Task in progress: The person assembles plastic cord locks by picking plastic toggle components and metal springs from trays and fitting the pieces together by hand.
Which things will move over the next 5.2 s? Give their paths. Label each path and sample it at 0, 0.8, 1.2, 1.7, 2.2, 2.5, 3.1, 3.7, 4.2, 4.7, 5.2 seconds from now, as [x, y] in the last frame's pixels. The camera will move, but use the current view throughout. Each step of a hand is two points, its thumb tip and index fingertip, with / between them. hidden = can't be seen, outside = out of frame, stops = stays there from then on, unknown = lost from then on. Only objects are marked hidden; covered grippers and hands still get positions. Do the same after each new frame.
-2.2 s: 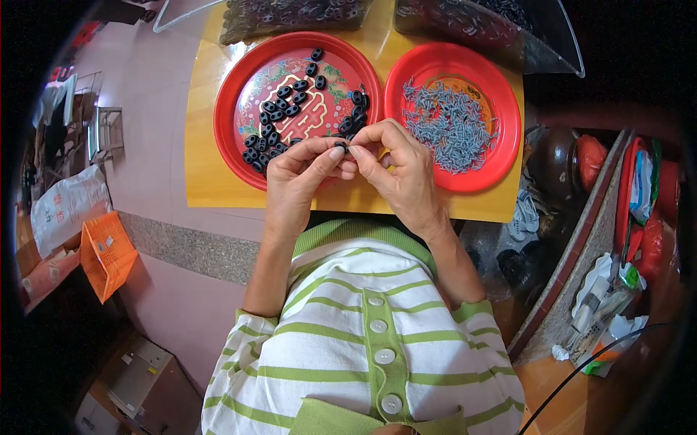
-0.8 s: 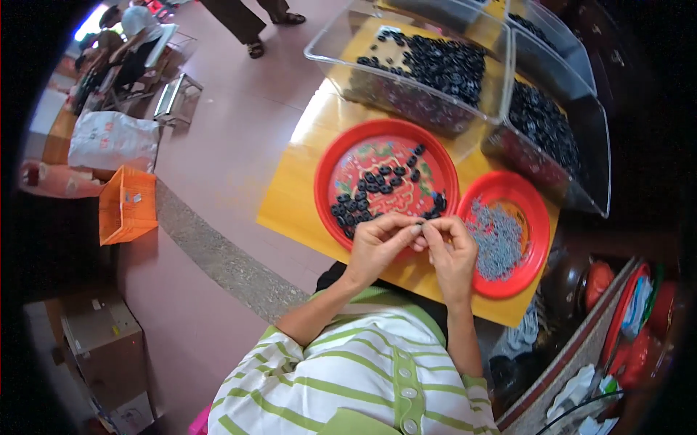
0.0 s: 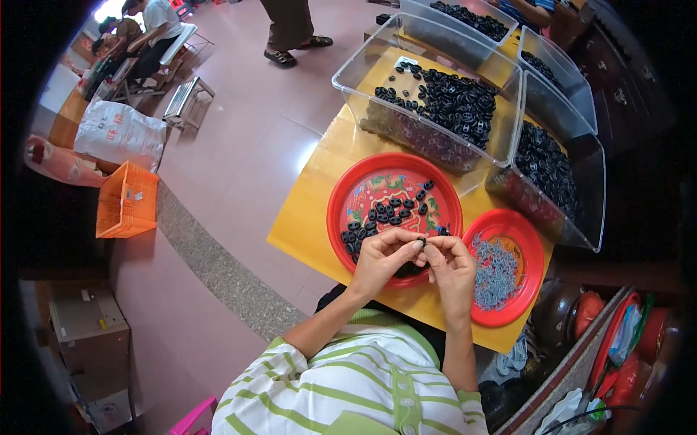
black cord lock plunger: [421, 240] [408, 252] [408, 246] [409, 245] [412, 247] [417, 247] [425, 236] [424, 238] [422, 240] [423, 247] [423, 249]
black oval cord lock shell: hidden hidden hidden [444, 219] [457, 229] [455, 239] [443, 242] [440, 241] [439, 248] [435, 250] [433, 251]
left hand: [415, 243]/[421, 239] [402, 252]/[404, 248] [402, 249]/[404, 244] [402, 247]/[404, 242] [410, 250]/[412, 246] [415, 251]/[417, 247] [424, 239]/[427, 233] [423, 243]/[425, 237] [420, 244]/[422, 241] [421, 252]/[423, 247] [418, 251]/[424, 247]
right hand: [433, 243]/[431, 242] [420, 210]/[429, 205] [429, 210]/[434, 206] [446, 227]/[449, 221] [457, 236]/[458, 222] [456, 248]/[459, 234] [446, 250]/[449, 235] [443, 247]/[445, 236] [445, 255]/[443, 239] [440, 259]/[437, 245] [440, 258]/[437, 248]

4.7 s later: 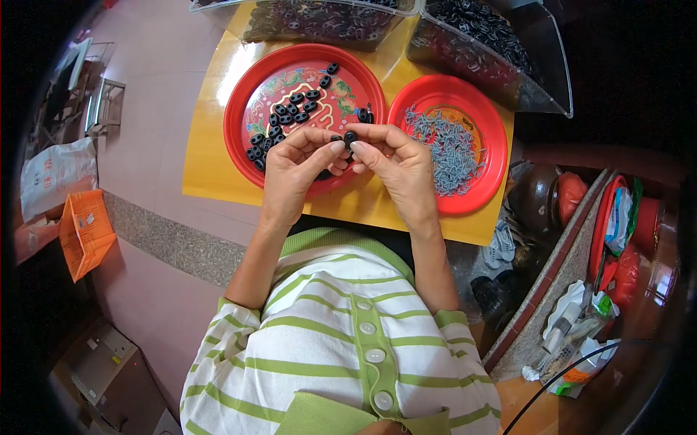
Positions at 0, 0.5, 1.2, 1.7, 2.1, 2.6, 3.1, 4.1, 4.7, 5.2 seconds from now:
black oval cord lock shell: [351, 137] [348, 140] [345, 141] [345, 139] [344, 134] [352, 140] [355, 166] hidden hidden hidden
left hand: [335, 144]/[338, 139] [331, 145]/[340, 139] [331, 146]/[339, 138] [331, 141]/[341, 140] [328, 134]/[338, 131] [339, 146]/[346, 124] [345, 169]/[352, 154] [271, 169]/[262, 140] [297, 171]/[289, 133] [307, 144]/[304, 115]
right hand: [359, 145]/[352, 130] [359, 146]/[353, 135] [355, 147]/[350, 136] [355, 144]/[352, 131] [346, 149]/[356, 125] [356, 153]/[364, 136] [352, 179]/[358, 163] [526, 60]/[540, 52] [333, 176]/[347, 150] [328, 160]/[334, 143]

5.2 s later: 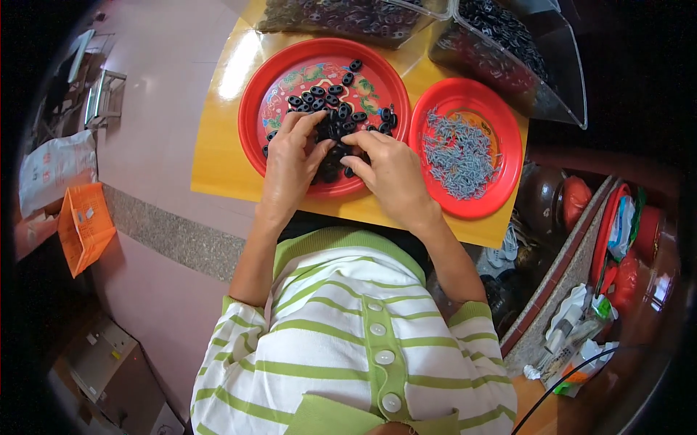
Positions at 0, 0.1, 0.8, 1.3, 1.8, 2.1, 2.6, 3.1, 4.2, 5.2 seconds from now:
black cord lock plunger: hidden hidden hidden [340, 139] [354, 150] [357, 150] [383, 157] [388, 165] [389, 156] [379, 149]
small metal spring: hidden hidden hidden hidden hidden hidden hidden [452, 115] [400, 154] [385, 151]
left hand: [327, 142]/[325, 112] [323, 141]/[320, 114] [327, 151]/[326, 133] [337, 147]/[333, 132] [352, 156]/[348, 149] [354, 154]/[350, 148] [383, 162]/[382, 159] [387, 171]/[388, 164] [381, 158]/[389, 153] [373, 153]/[380, 150]
right hand: [349, 160]/[356, 143] [360, 158]/[364, 146] [362, 144]/[366, 131] [360, 145]/[364, 140] [368, 150]/[367, 149] [432, 125]/[434, 121] [460, 112]/[463, 111] [459, 111]/[464, 110] [412, 154]/[404, 148] [398, 153]/[395, 140]

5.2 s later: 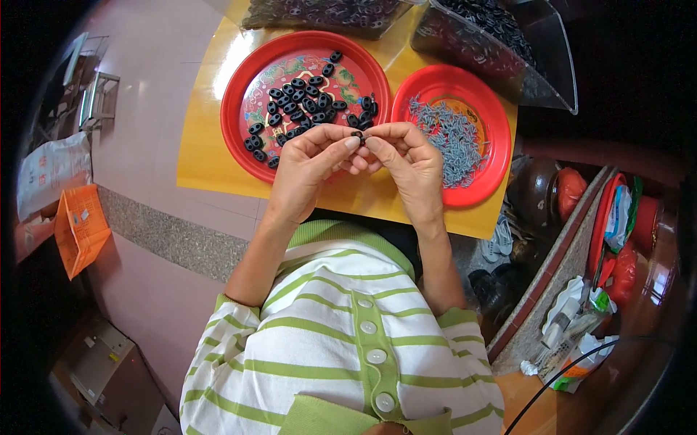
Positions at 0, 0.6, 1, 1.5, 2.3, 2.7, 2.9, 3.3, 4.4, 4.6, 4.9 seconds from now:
black cord lock plunger: [357, 136] [347, 138] [335, 156] [345, 170] [345, 168] [338, 162] [319, 136] [338, 130] [346, 124] stops
black oval cord lock shell: hidden hidden hidden hidden [306, 110] [325, 101] [342, 108] [358, 120] [358, 122] [361, 119] [354, 121]
left hand: [351, 140]/[359, 137] [343, 143]/[349, 138] [332, 160]/[336, 157] [340, 176]/[342, 173] [341, 174]/[345, 170] [335, 168]/[337, 163] [321, 145]/[327, 135] [335, 136]/[343, 128] [344, 130]/[347, 125] stops
right hand: [376, 139]/[374, 127] [362, 144]/[359, 138] [359, 134]/[360, 133] [340, 107]/[345, 98] [314, 112]/[310, 104] [329, 102]/[328, 94] [351, 112]/[344, 98] [366, 124]/[367, 111] [367, 131]/[366, 114] [369, 129]/[368, 113] [364, 130]/[361, 117]

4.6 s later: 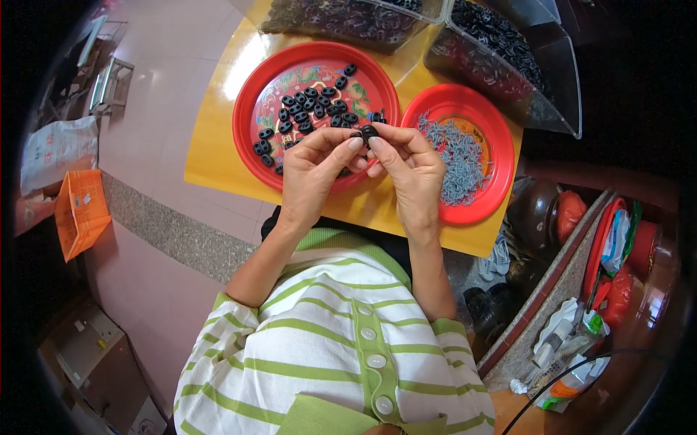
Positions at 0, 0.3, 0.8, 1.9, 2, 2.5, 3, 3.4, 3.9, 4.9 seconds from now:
black oval cord lock shell: [369, 133] [363, 134] [365, 131] [359, 137] [361, 137] [357, 145] [355, 157] [361, 154] hidden hidden
left hand: [353, 142]/[358, 136] [349, 141]/[356, 135] [349, 140]/[358, 133] [344, 139]/[351, 136] [345, 139]/[350, 135] [341, 149]/[343, 136] [344, 163]/[339, 153] [343, 157]/[347, 146] [295, 127]/[298, 116] [339, 131]/[338, 124]
right hand: [376, 143]/[376, 128] [372, 143]/[369, 130] [374, 140]/[372, 126] [360, 152]/[370, 130] [362, 153]/[371, 133] [361, 160]/[366, 138] [358, 172]/[362, 152] [367, 165]/[372, 148] [540, 66]/[551, 60] [435, 111]/[441, 110]

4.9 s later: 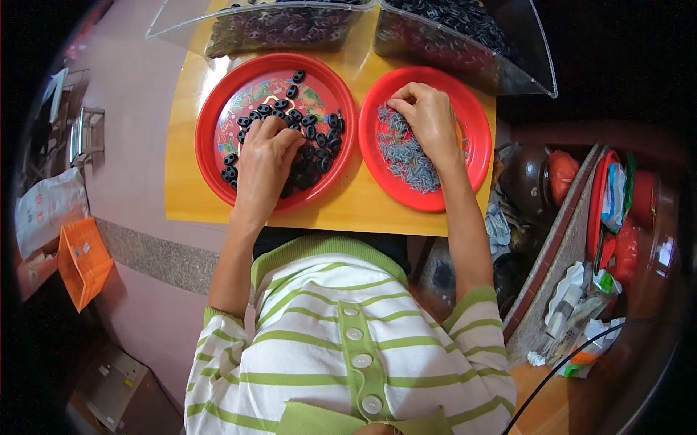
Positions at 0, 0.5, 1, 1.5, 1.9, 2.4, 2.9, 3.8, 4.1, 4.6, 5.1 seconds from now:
black cord lock plunger: hidden [294, 143] [309, 156] [311, 155] [310, 157] [314, 157] [312, 158] [316, 171] [315, 169] [299, 155] [305, 160]
small metal spring: hidden hidden [385, 113] [321, 151] [315, 154] hidden hidden hidden hidden hidden hidden
black oval cord lock shell: hidden hidden hidden hidden hidden hidden hidden [308, 132] [314, 135] [319, 139] [319, 151]
left hand: [300, 141]/[297, 135] [279, 144]/[288, 141] [302, 159]/[306, 145] [301, 160]/[308, 151] [302, 161]/[309, 152] [307, 162]/[313, 155] [306, 164]/[313, 156] [310, 176]/[316, 169] [310, 175]/[316, 168] [291, 161]/[298, 156] [300, 164]/[305, 157]
right hand: [396, 99]/[402, 96] [392, 101]/[399, 97] [394, 118]/[392, 110] [333, 155]/[330, 146] [327, 155]/[322, 148] [327, 156]/[324, 151] [325, 158]/[322, 155] [317, 133]/[312, 124] [321, 135]/[319, 123] [332, 143]/[327, 129] [333, 158]/[329, 142]

